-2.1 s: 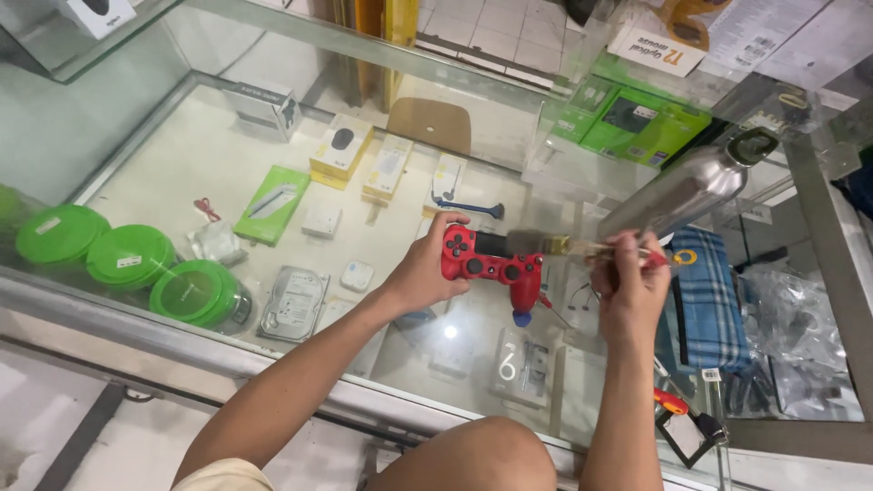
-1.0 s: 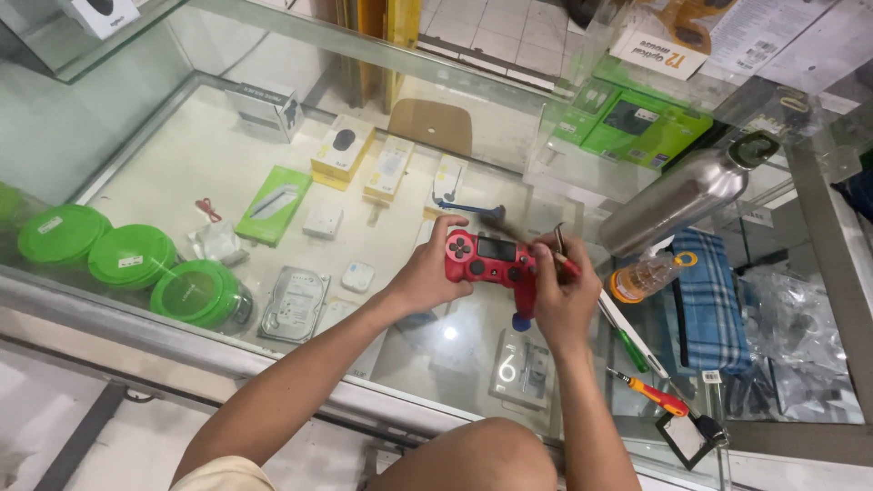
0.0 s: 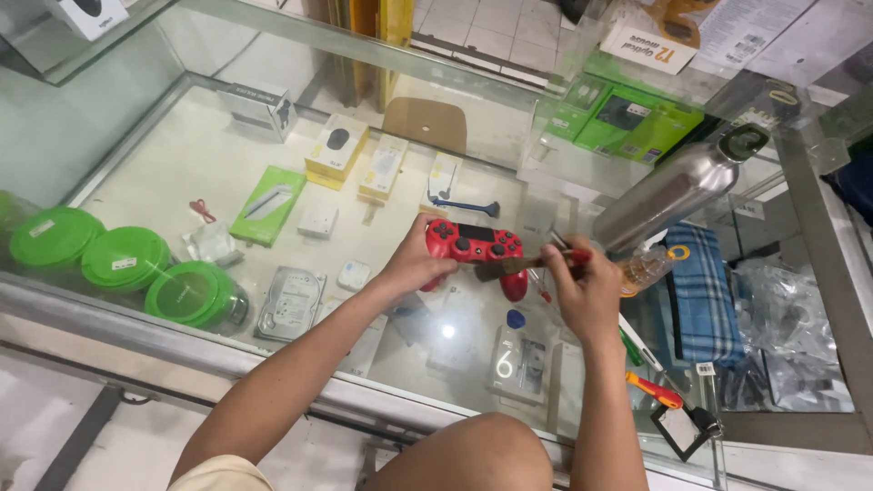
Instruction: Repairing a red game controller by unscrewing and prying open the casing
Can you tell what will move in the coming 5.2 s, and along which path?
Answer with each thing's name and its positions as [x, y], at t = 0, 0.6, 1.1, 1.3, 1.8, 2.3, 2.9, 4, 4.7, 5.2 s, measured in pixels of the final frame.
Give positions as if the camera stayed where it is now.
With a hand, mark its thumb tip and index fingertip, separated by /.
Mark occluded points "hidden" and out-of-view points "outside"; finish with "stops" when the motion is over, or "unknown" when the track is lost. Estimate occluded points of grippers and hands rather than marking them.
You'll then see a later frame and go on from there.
red game controller: [476, 250] [475, 249] [474, 247] [475, 247] [470, 235] [455, 208] [458, 207] [482, 250] [469, 272] [473, 276]
paintbrush with red-tipped handle: [535, 262] [555, 269] [589, 247] [563, 246] [606, 237] [560, 236] [532, 246] [548, 264] [552, 274] [552, 274]
metal tweezers: [561, 243] [587, 245] [643, 246] [602, 243] [661, 251] [619, 245] [581, 250] [591, 257] [574, 259] [574, 259]
left hand: [457, 273]/[450, 229] [456, 269]/[447, 226] [453, 265]/[446, 225] [452, 263]/[445, 223] [444, 249]/[441, 221] [436, 233]/[441, 237] [436, 236]/[451, 246] [469, 265]/[498, 266] [490, 306]/[498, 283] [496, 294]/[510, 276]
right hand: [547, 248]/[554, 253] [584, 243]/[581, 249] [625, 238]/[615, 247] [587, 236]/[588, 241] [660, 238]/[646, 243] [611, 239]/[602, 239] [563, 241]/[562, 244] [578, 251]/[589, 256] [596, 263]/[606, 253] [631, 390]/[629, 366]

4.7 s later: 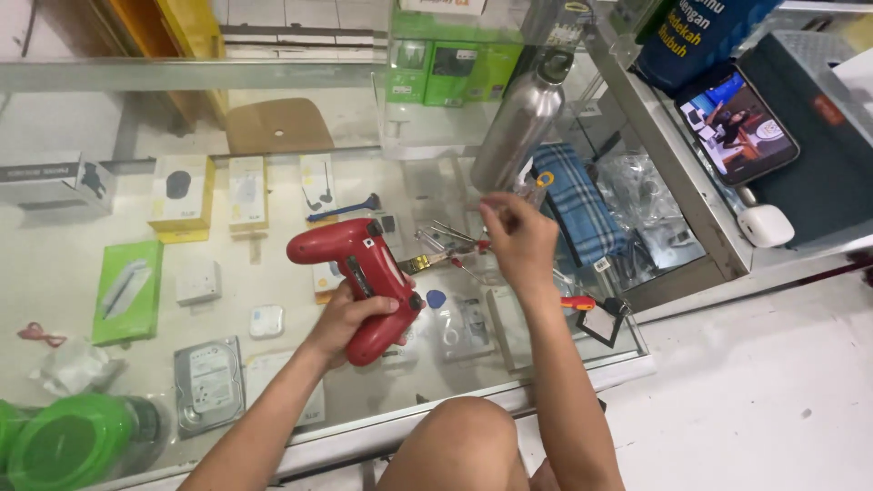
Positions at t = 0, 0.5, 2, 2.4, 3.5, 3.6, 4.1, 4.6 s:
red game controller: [368, 280] [372, 284] [369, 291] [354, 293] [357, 308] [356, 312] [356, 330] [364, 343]
small red and silver screwdriver: [458, 263] [458, 263] [449, 312] [436, 330] [428, 321] [427, 322] [420, 317] [427, 322]
left hand: [401, 305]/[402, 275] [399, 294]/[409, 266] [401, 304]/[404, 269] [393, 303]/[390, 265] [399, 308]/[397, 275] [401, 313]/[398, 281] [405, 317]/[376, 280] [412, 325]/[383, 289]
right hand: [480, 218]/[485, 205] [553, 312]/[544, 294] [465, 345]/[453, 304] [464, 363]/[449, 328] [451, 348]/[438, 323] [451, 336]/[439, 323] [454, 329]/[442, 333] [443, 330]/[446, 341]

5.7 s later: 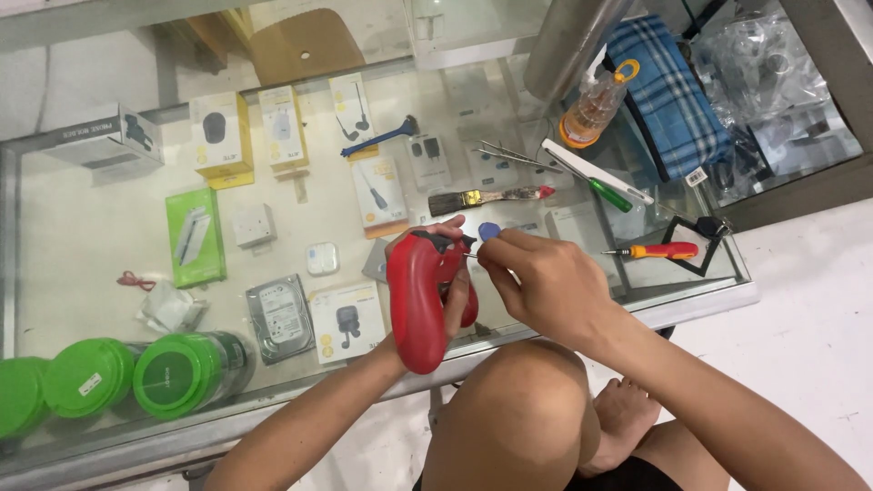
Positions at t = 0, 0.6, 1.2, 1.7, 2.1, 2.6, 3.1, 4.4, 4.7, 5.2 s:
red game controller: [426, 286] [414, 273] [418, 279] [422, 277] [423, 276] [423, 278] [424, 278] [438, 286] [445, 284] [422, 277]
small red and silver screwdriver: [480, 258] [516, 270] [468, 261] [472, 257] [473, 256] [473, 257] [476, 258] [483, 260] [488, 257] [511, 271]
left hand: [476, 266]/[441, 234] [471, 280]/[450, 234] [471, 286]/[469, 276] [474, 285]/[471, 270] [474, 286]/[471, 272] [477, 288]/[478, 275] [477, 290]/[479, 266] [479, 278]/[475, 248] [479, 278]/[467, 244] [471, 262]/[442, 220]
right hand: [499, 257]/[493, 272] [523, 276]/[505, 272] [501, 268]/[473, 241] [509, 264]/[477, 243] [510, 264]/[479, 249] [507, 264]/[483, 254] [511, 270]/[481, 249] [541, 279]/[523, 306] [524, 275]/[521, 280] [532, 273]/[531, 284]

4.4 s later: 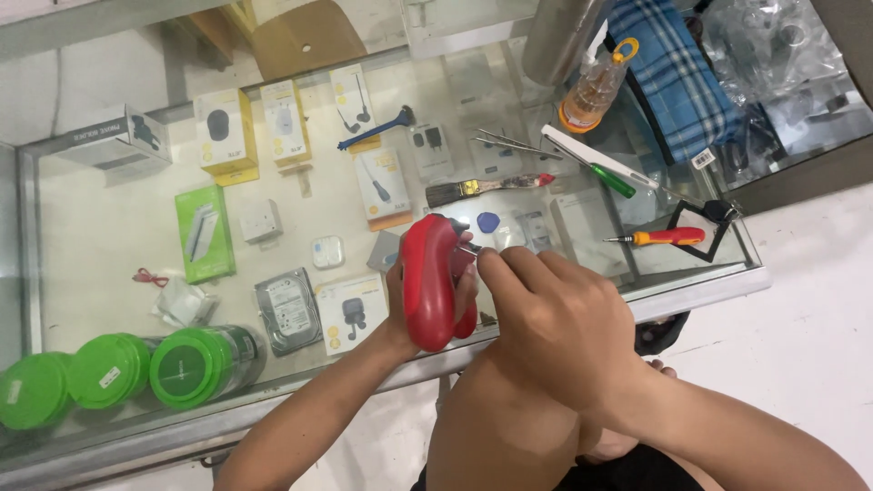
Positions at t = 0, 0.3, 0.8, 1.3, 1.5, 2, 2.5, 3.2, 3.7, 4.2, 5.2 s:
red game controller: [434, 278] [442, 277] [416, 270] [352, 255] [354, 256] [353, 266] [339, 267] [380, 278] [384, 258] [391, 261] [405, 249]
small red and silver screwdriver: [473, 252] [480, 249] [503, 262] [460, 302] [458, 302] [447, 289] [429, 279] [448, 290] [429, 333] [399, 332] [439, 305]
left hand: [476, 270]/[471, 239] [475, 270]/[463, 236] [466, 253]/[434, 212] [401, 232]/[368, 198] [402, 233]/[370, 200] [400, 232]/[360, 209] [388, 223]/[344, 208] [429, 236]/[396, 219] [434, 235]/[423, 220] [441, 243]/[427, 225] [439, 235]/[413, 207]
right hand: [533, 271]/[514, 298] [516, 266]/[514, 272] [525, 264]/[523, 275] [484, 301]/[489, 315] [482, 302]/[481, 314] [487, 297]/[468, 299] [461, 287]/[435, 273] [455, 287]/[456, 292] [448, 343]/[429, 327] [418, 340]/[406, 329] [471, 318]/[468, 328]

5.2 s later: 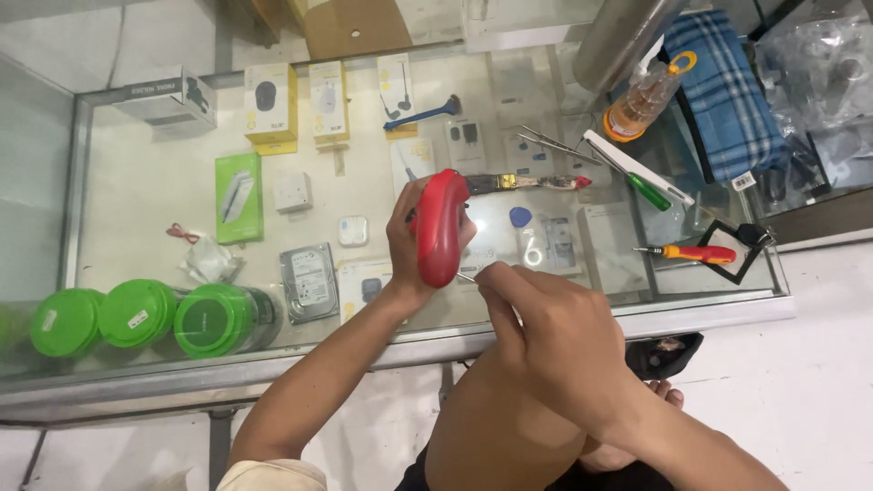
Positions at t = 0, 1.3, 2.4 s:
red game controller: [441, 226] [447, 224] [479, 229]
small red and silver screwdriver: [472, 280] [480, 282] [569, 235]
left hand: [475, 218]/[455, 186] [473, 224]/[455, 184] [441, 242]/[461, 194]
right hand: [501, 296]/[497, 305] [498, 286]/[485, 290] [572, 258]/[572, 238]

